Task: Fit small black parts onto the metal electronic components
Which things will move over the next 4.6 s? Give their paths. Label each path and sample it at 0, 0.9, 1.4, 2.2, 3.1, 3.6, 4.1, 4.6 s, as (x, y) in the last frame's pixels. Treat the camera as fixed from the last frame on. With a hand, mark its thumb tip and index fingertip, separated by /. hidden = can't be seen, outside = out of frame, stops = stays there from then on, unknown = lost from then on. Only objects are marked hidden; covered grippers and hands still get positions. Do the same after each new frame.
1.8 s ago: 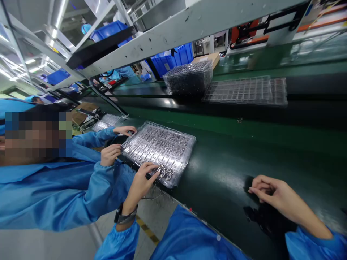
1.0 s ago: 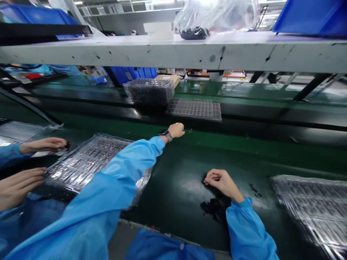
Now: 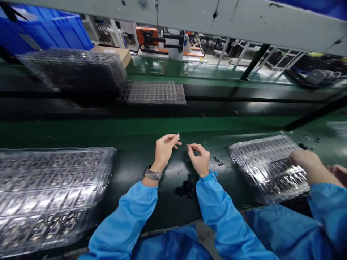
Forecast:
small metal electronic component: (178, 134) (168, 148) (165, 148) (164, 149) (162, 149) (170, 158) (173, 161) outside
small black plastic part: (188, 146) (178, 147) (176, 146) (177, 147) (176, 146) (183, 151) hidden hidden
left hand: (180, 135)/(179, 136) (177, 154)/(177, 149) (176, 152)/(177, 148) (176, 154)/(178, 150) (175, 154)/(176, 149) (178, 158)/(181, 152) (184, 162)/(182, 154) outside/(46, 245)
right hand: (189, 147)/(188, 147) (181, 153)/(176, 148) (179, 155)/(176, 145) (180, 155)/(177, 147) (178, 158)/(178, 145) (185, 151)/(181, 148) (183, 155)/(183, 151) (176, 166)/(179, 164)

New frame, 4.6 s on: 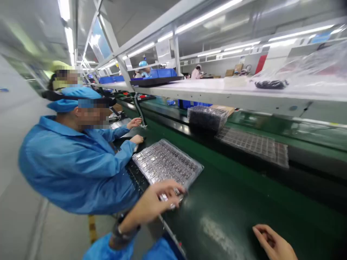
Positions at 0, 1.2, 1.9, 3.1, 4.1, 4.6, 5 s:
small metal electronic component: (183, 194) (161, 181) hidden hidden hidden hidden hidden
small metal electronic component: hidden hidden (248, 164) hidden (240, 191) (249, 198) (255, 202)
left hand: (181, 200)/(183, 192) (162, 188)/(162, 181) (170, 201)/(173, 182) (310, 189)/(297, 177) (240, 190)/(240, 190) (249, 199)/(248, 195) (254, 204)/(254, 201)
right hand: (252, 229)/(254, 231) (251, 228)/(254, 234) outside/(244, 255) (245, 231)/(238, 224) (266, 219)/(264, 217) (269, 214)/(271, 214) (269, 216)/(270, 215)

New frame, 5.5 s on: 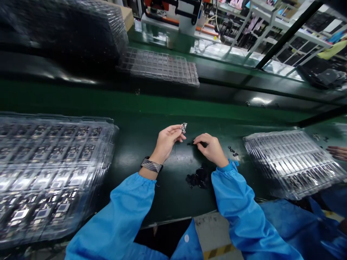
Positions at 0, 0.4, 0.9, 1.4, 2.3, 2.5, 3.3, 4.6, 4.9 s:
small metal electronic component: (184, 128) (184, 127) (185, 128) (188, 131) (192, 135) (192, 135) (193, 136) (94, 205) outside
small black plastic part: (192, 143) (188, 145) (187, 146) (192, 140) (195, 136) (195, 136) (196, 134) hidden hidden
left hand: (184, 130)/(184, 128) (186, 132)/(184, 127) (185, 131)/(184, 127) (188, 133)/(188, 130) (191, 137)/(193, 134) (191, 138)/(193, 135) (193, 139)/(194, 135) (85, 236)/(89, 213) outside
right hand: (197, 143)/(192, 146) (189, 147)/(189, 147) (189, 147)/(187, 147) (193, 139)/(193, 139) (196, 137)/(196, 137) (196, 137)/(196, 137) (198, 132)/(197, 135) (194, 139)/(194, 140) (193, 141)/(193, 141)

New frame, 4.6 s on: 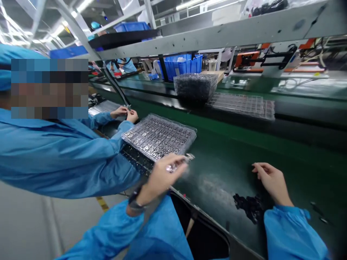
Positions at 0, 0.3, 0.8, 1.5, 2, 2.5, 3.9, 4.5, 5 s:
small metal electronic component: (189, 157) (150, 147) (153, 152) hidden hidden hidden hidden hidden hidden
left hand: (185, 165)/(186, 160) (151, 146)/(150, 147) (153, 153)/(151, 148) (148, 159)/(146, 150) (149, 157)/(146, 149) (157, 149)/(158, 136) unknown
right hand: (253, 163)/(253, 166) (251, 164)/(251, 167) (251, 164)/(251, 167) (251, 164)/(252, 167) (251, 164)/(251, 168) (243, 187)/(245, 187) unknown

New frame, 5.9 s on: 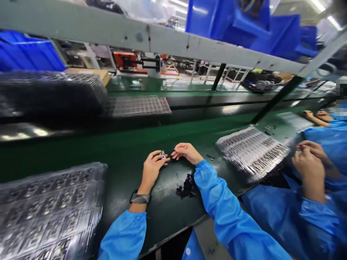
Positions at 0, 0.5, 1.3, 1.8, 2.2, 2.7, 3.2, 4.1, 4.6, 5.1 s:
small metal electronic component: (162, 155) (166, 157) (166, 160) (165, 157) (166, 156) (166, 156) (169, 158) (171, 161) stops
left hand: (168, 157)/(162, 152) (170, 159)/(164, 154) (172, 162)/(165, 157) (170, 158)/(164, 153) (171, 159)/(164, 153) (171, 159)/(164, 153) (173, 162)/(168, 155) (174, 164)/(173, 157) stops
right hand: (176, 150)/(176, 150) (176, 152)/(174, 150) (176, 153)/(176, 153) (174, 152)/(174, 149) (174, 152)/(176, 150) (175, 151)/(175, 150) (173, 158)/(173, 156) (173, 160)/(173, 156) (173, 157)/(174, 158) (171, 157)/(174, 160)

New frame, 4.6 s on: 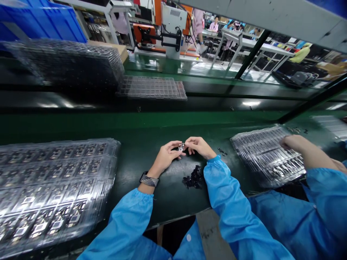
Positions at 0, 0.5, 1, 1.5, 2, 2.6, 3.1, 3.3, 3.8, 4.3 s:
small metal electronic component: (181, 147) (183, 149) (178, 148) (121, 206) outside hidden hidden hidden hidden hidden
small black plastic part: hidden hidden hidden hidden hidden (181, 171) (179, 157) (183, 146) (184, 142) (186, 142)
left hand: (184, 152)/(182, 143) (185, 152)/(184, 143) (182, 148)/(182, 145) (115, 224)/(116, 208) outside outside (172, 143)/(174, 146) (178, 141)/(179, 144) stops
right hand: (184, 145)/(184, 146) (182, 144)/(184, 149) (182, 142)/(182, 147) (186, 180)/(186, 175) (184, 179)/(186, 176) (180, 174)/(183, 167) (179, 156)/(180, 154) (183, 147)/(182, 147) (186, 141)/(185, 141) (186, 142)/(186, 140)

